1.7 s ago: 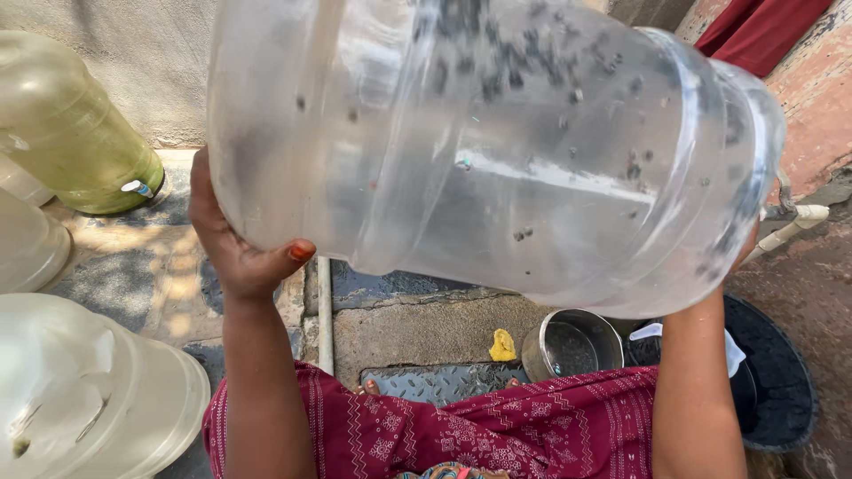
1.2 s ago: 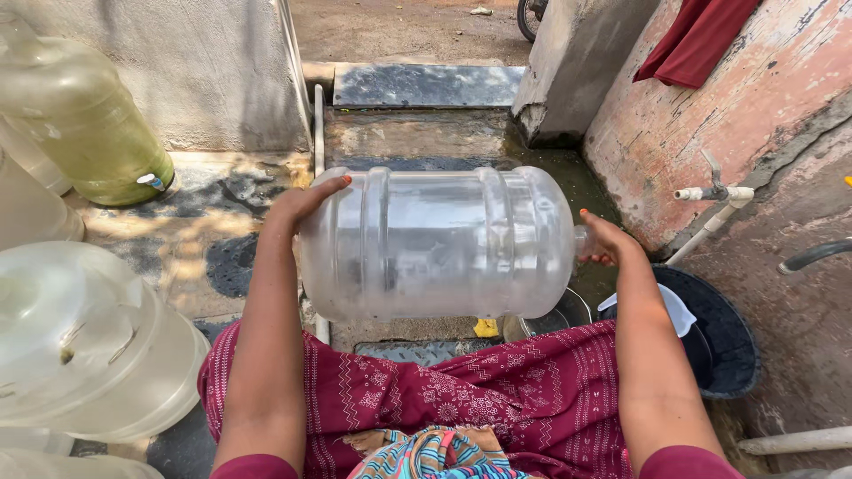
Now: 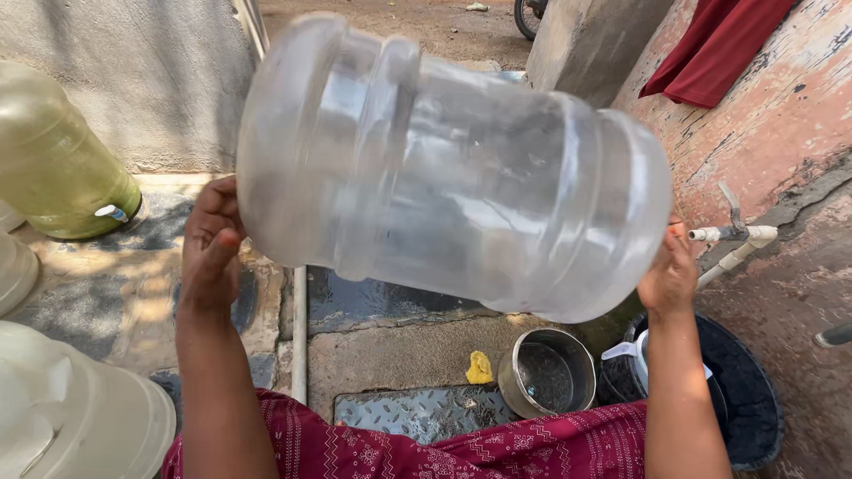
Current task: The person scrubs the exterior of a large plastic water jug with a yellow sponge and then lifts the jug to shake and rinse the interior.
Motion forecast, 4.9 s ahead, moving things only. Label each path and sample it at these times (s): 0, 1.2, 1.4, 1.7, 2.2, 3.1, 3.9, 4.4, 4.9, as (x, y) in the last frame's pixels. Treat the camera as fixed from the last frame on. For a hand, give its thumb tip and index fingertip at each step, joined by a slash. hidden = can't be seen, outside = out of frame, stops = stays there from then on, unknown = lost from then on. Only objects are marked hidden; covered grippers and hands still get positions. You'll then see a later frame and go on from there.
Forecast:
large clear plastic water jug: (453, 180) (466, 185) (454, 210) (438, 285) (473, 191) (468, 186) (486, 195) (457, 305) (466, 195)
left hand: (256, 237)/(254, 179) (317, 300)/(246, 209) (328, 236)/(295, 212) (338, 244)/(298, 246) (308, 303)/(266, 198) (323, 282)/(274, 200) (313, 306)/(261, 218) (355, 259)/(313, 267) (329, 291)/(279, 211)
right hand: (674, 230)/(654, 217) (701, 225)/(647, 212) (637, 238)/(600, 255) (598, 261)/(584, 293) (702, 227)/(653, 215) (689, 230)/(648, 218) (722, 238)/(692, 231) (611, 264)/(606, 294) (710, 243)/(669, 225)

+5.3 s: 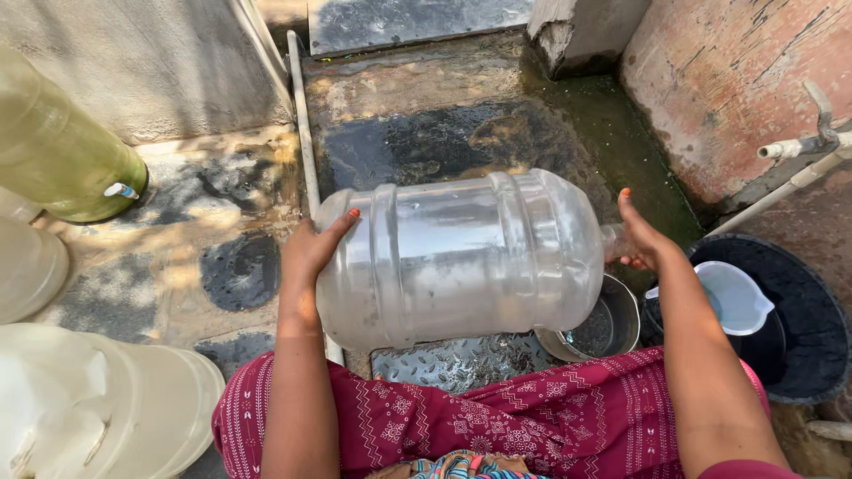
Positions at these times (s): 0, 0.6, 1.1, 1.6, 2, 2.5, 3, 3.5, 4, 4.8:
large clear plastic water jug: (459, 259) (437, 136) (437, 264) (463, 143) (440, 257) (502, 140) (453, 262) (483, 137) (452, 205) (449, 270)
left hand: (359, 213)/(317, 223) (290, 254)/(215, 170) (340, 223)/(296, 245) (292, 286)/(188, 187) (333, 210)/(294, 224) (300, 338)/(199, 205) (336, 208)/(311, 224) (301, 280)/(232, 168) (324, 224)/(290, 192) (340, 220)/(306, 232)
right hand: (625, 194)/(597, 243) (711, 170)/(680, 143) (593, 221)/(584, 251) (747, 167)/(695, 154) (605, 210)/(591, 243) (778, 167)/(725, 150) (622, 217)/(611, 244) (768, 168)/(710, 159) (655, 172)/(636, 187) (613, 205)/(606, 260)

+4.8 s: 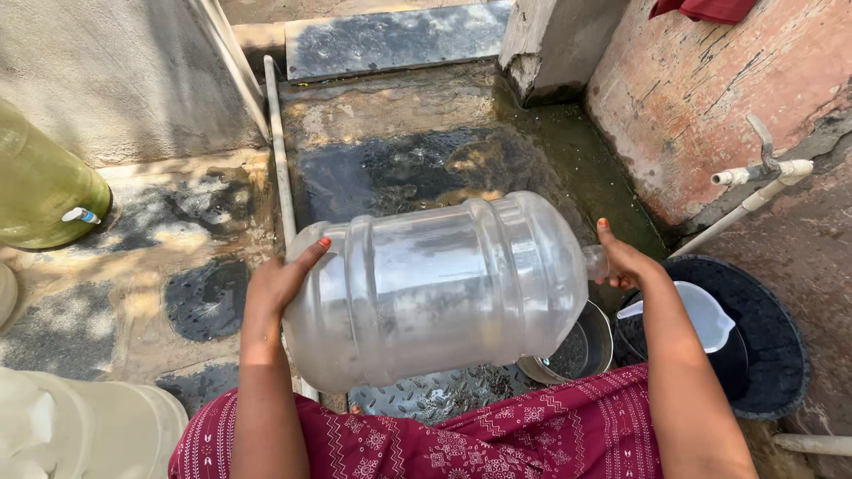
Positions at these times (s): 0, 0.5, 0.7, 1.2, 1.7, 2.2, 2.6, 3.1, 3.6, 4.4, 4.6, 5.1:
large clear plastic water jug: (438, 290) (463, 163) (456, 192) (449, 158) (438, 185) (423, 160) (465, 177) (426, 218) (460, 181) (494, 143) (455, 190) (443, 142)
left hand: (325, 245)/(292, 257) (292, 304)/(217, 212) (298, 234)/(262, 190) (255, 267)/(228, 199) (304, 244)/(254, 203) (187, 260)/(195, 222) (264, 320)/(239, 228) (260, 262)/(237, 230) (280, 279)/(246, 197) (293, 313)/(219, 162) (301, 210)/(274, 166) (198, 220)/(225, 173)
right hand: (599, 219)/(595, 274) (740, 183)/(687, 172) (678, 181)/(646, 184) (704, 180)/(668, 177) (652, 186)/(609, 204) (703, 187)/(651, 191) (719, 188)/(661, 188) (640, 192)/(616, 205) (691, 178)/(647, 184) (748, 173)/(694, 149) (668, 180)/(639, 191) (693, 184)/(694, 157)

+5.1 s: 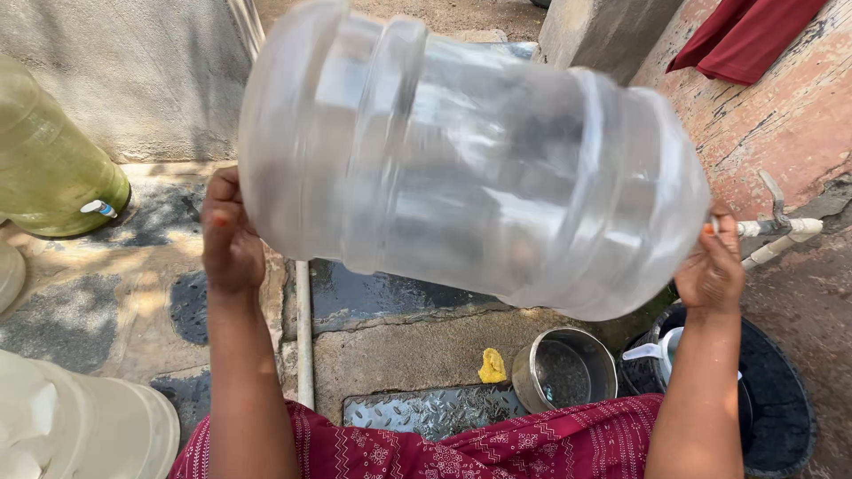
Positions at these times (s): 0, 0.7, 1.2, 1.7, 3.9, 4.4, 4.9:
large clear plastic water jug: (473, 166) (432, 292) (494, 172) (443, 264) (682, 187) (672, 183) (640, 212)
left hand: (239, 220)/(265, 177) (336, 237)/(306, 231) (346, 264)/(286, 163) (343, 230)/(305, 217) (620, 278)/(604, 1) (598, 315)/(548, 237) (628, 306)/(591, 251)
right hand: (708, 228)/(710, 202) (582, 264)/(575, 303) (735, 211)/(675, 191) (612, 242)/(593, 265) (591, 263)/(567, 243) (635, 269)/(614, 247) (647, 281)/(628, 259)

